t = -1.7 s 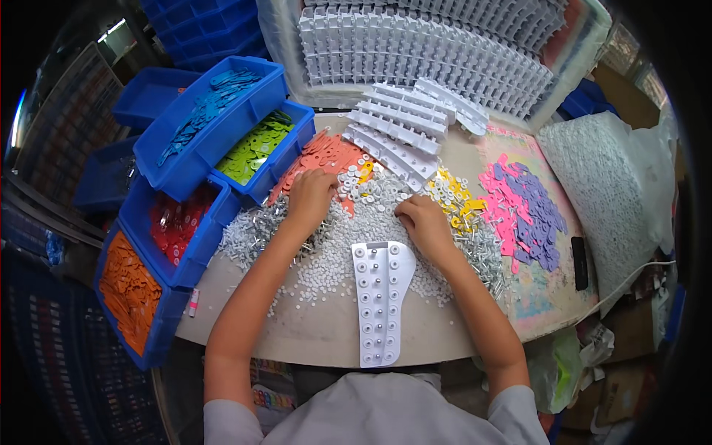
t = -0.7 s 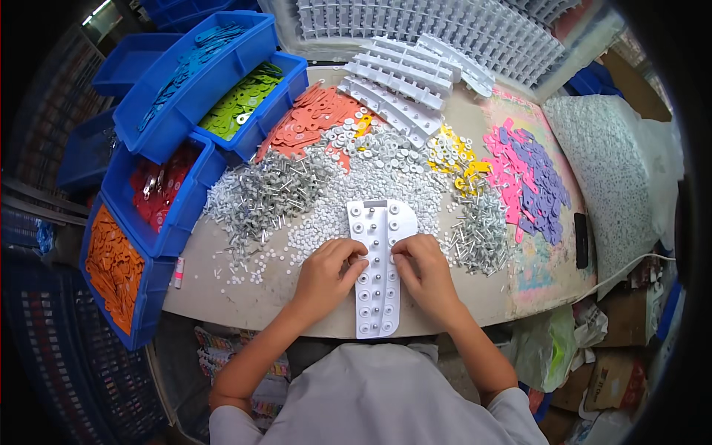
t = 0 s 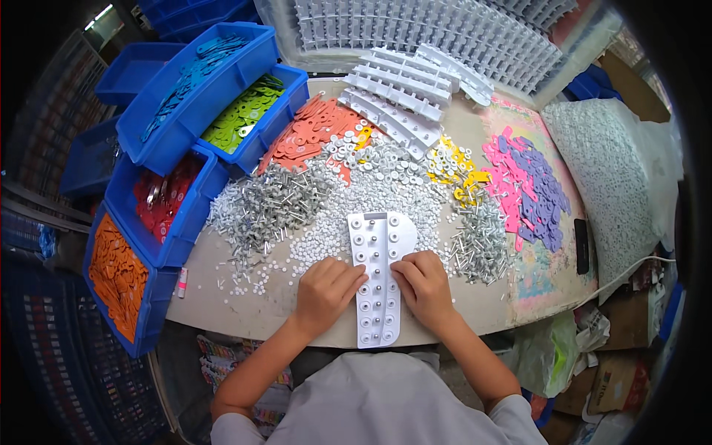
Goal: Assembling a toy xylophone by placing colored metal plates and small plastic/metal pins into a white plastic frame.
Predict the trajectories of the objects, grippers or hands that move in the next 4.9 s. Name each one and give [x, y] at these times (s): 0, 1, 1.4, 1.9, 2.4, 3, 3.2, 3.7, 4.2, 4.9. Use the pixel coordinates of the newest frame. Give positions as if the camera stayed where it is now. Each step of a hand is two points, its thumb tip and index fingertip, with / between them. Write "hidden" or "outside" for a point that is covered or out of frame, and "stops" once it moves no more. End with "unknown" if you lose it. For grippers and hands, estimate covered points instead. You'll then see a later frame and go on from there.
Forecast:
small white washer: hidden hidden hidden hidden hidden hidden hidden [354, 250] [368, 287] [363, 286]
small white washer: hidden hidden hidden hidden hidden [408, 229] [417, 270] [387, 286] stops
left hand: [363, 279]/[361, 272] [362, 278]/[366, 268] [364, 278]/[367, 270] [326, 259]/[328, 251] [325, 256]/[326, 248] [340, 169]/[339, 162] [338, 167]/[335, 163] [352, 255]/[350, 247] [371, 293]/[367, 287] [365, 289]/[362, 286]
right hand: [395, 274]/[398, 267] [397, 275]/[399, 268] [400, 272]/[401, 266] [401, 272]/[402, 265] [396, 180]/[391, 176] [420, 231]/[421, 225] [426, 272]/[426, 266] [399, 289]/[399, 284] stops

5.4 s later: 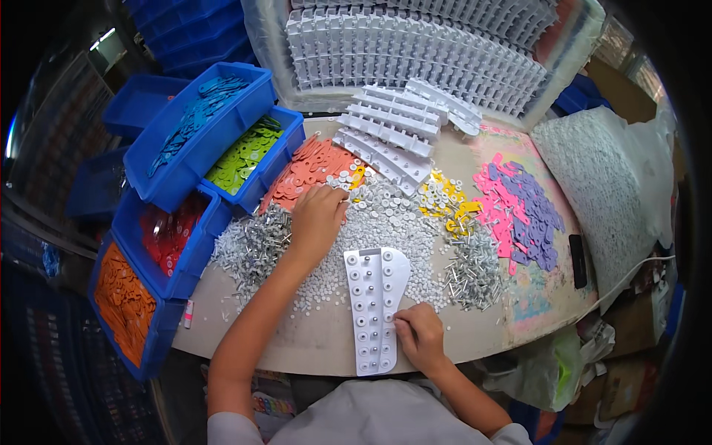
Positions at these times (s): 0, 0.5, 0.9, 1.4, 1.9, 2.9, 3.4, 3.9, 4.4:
small white washer: hidden [351, 234] [344, 331] [368, 337] stops
small white washer: hidden hidden hidden hidden hidden hidden hidden [344, 203] [344, 327]
left hand: [345, 206]/[342, 201] [346, 244]/[343, 234] [338, 335]/[340, 329] [364, 341]/[366, 335] [361, 337]/[358, 333] [331, 268]/[330, 252] [342, 201]/[342, 194] [341, 211]/[337, 210] [342, 332]/[340, 322]
right hand: [396, 320]/[398, 318] [413, 284]/[414, 277] [398, 218]/[397, 216] [399, 326]/[398, 320] [388, 339]/[390, 331] [422, 318]/[425, 315] [423, 315]/[425, 309] [422, 226]/[420, 216] [425, 214]/[427, 204]

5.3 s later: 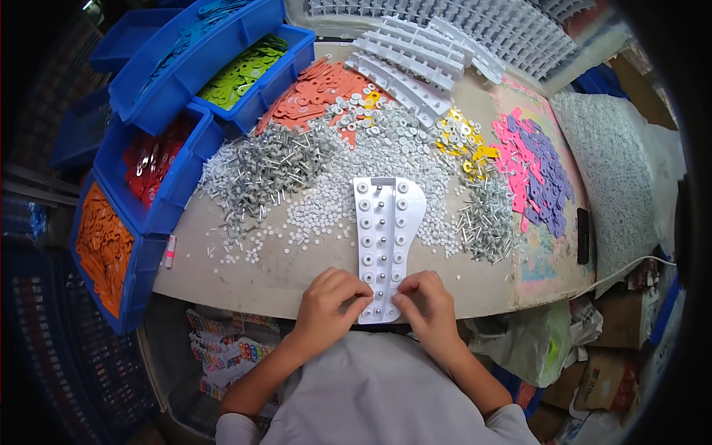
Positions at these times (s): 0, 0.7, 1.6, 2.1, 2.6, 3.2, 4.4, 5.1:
small white washer: hidden hidden hidden [363, 166] [374, 312] [366, 310] stops
small white washer: hidden hidden hidden hidden [404, 307] [389, 309] stops
left hand: [368, 300]/[370, 291] [335, 241]/[338, 235] [343, 127]/[337, 123] [359, 172]/[350, 166] [368, 322]/[369, 315] [362, 312]/[361, 309] [326, 288]/[319, 275] [127, 276]/[120, 270]
right hand: [399, 299]/[399, 294] [394, 305]/[391, 295] [443, 205]/[443, 198] [427, 150]/[428, 145] [411, 311]/[409, 303] [392, 315]/[393, 307] [442, 243]/[443, 234] [171, 180]/[174, 168]

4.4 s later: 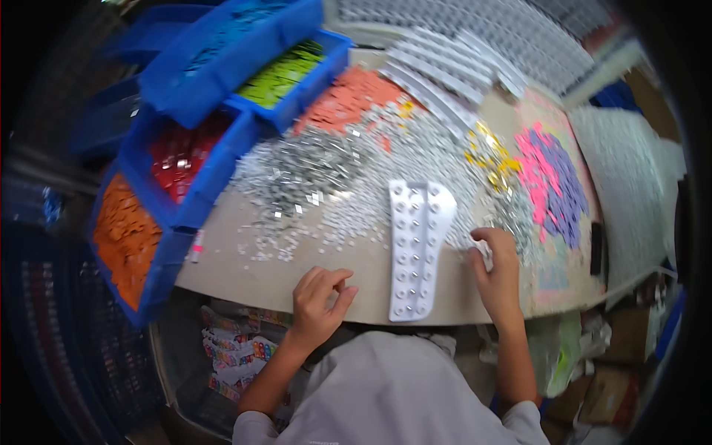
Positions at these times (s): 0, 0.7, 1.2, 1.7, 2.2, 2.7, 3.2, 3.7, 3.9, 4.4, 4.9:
red xylophone plate: hidden hidden hidden [325, 191] [457, 201] [403, 209] [405, 210] [406, 211] [407, 211] [410, 210] [418, 211]
orange xylophone plate: hidden hidden hidden hidden hidden [349, 205] [423, 185] [424, 193] [420, 194] stops
left hand: [358, 291]/[352, 278] [152, 268]/[144, 262] [149, 254]/[145, 261] [154, 253]/[148, 250] [143, 237]/[137, 237] [330, 200]/[327, 198] [401, 184]/[397, 182] [409, 193]/[405, 170] [406, 196]/[401, 170] [246, 30]/[229, 17] [224, 84]/[222, 72]
right hand: [469, 252]/[471, 244] [201, 175]/[205, 164] [199, 164]/[198, 158] [339, 144]/[337, 142] [462, 203]/[460, 205] [412, 208]/[413, 202] [409, 208]/[429, 174] unknown

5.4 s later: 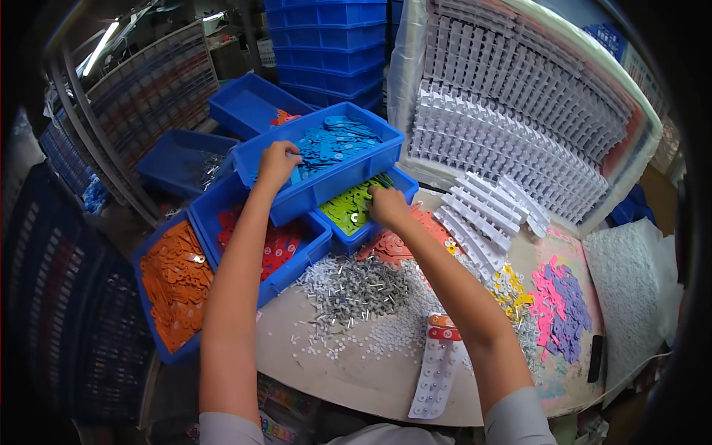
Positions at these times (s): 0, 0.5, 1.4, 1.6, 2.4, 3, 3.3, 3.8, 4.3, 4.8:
green xylophone plate: hidden [367, 190] [482, 320] [498, 346] [467, 349] [433, 360] [439, 359] stops
blue xylophone plate: hidden hidden [278, 149] [316, 174] [386, 340] [426, 353] [444, 346] stops
left hand: [297, 163]/[295, 156] [299, 161]/[301, 157] [282, 140]/[284, 137] [311, 163]/[320, 165] [372, 346]/[373, 347] [401, 357]/[399, 353] [422, 348]/[421, 343] [428, 344]/[427, 334] [393, 255]/[391, 252] [390, 246]/[389, 242]
right hand: [366, 204]/[369, 195] [368, 192]/[370, 192] [490, 316]/[490, 314] [502, 347]/[504, 347] [473, 355]/[475, 353] [439, 361]/[444, 355] [437, 361]/[463, 334] [436, 360]/[465, 333] [461, 379]/[461, 388] [452, 373]/[457, 383]

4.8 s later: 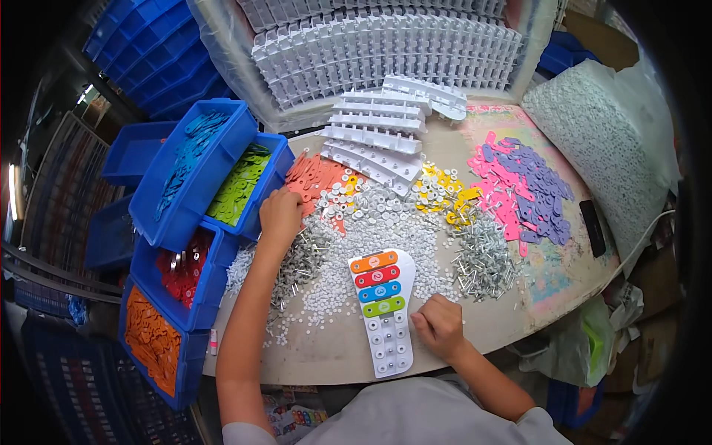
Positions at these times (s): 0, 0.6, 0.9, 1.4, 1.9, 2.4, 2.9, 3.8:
salmon xylophone plate: hidden hidden [298, 207] [345, 273] [348, 317] [387, 324] stops
yellow xylophone plate: hidden hidden hidden [473, 187] [445, 280] [430, 327] [394, 339] [389, 334]
left hand: [301, 207]/[299, 203] [298, 206]/[291, 205] [300, 200]/[292, 197] [342, 266]/[350, 261] [344, 324]/[349, 318] [372, 325]/[369, 321] [380, 319]/[371, 310] [376, 335]/[359, 320]
right hand: [412, 313]/[424, 321] [423, 290]/[429, 291] [475, 199]/[470, 191] [476, 186]/[479, 184] [451, 287]/[444, 276] [443, 328]/[443, 328] [410, 338]/[410, 333] [400, 331]/[413, 327]

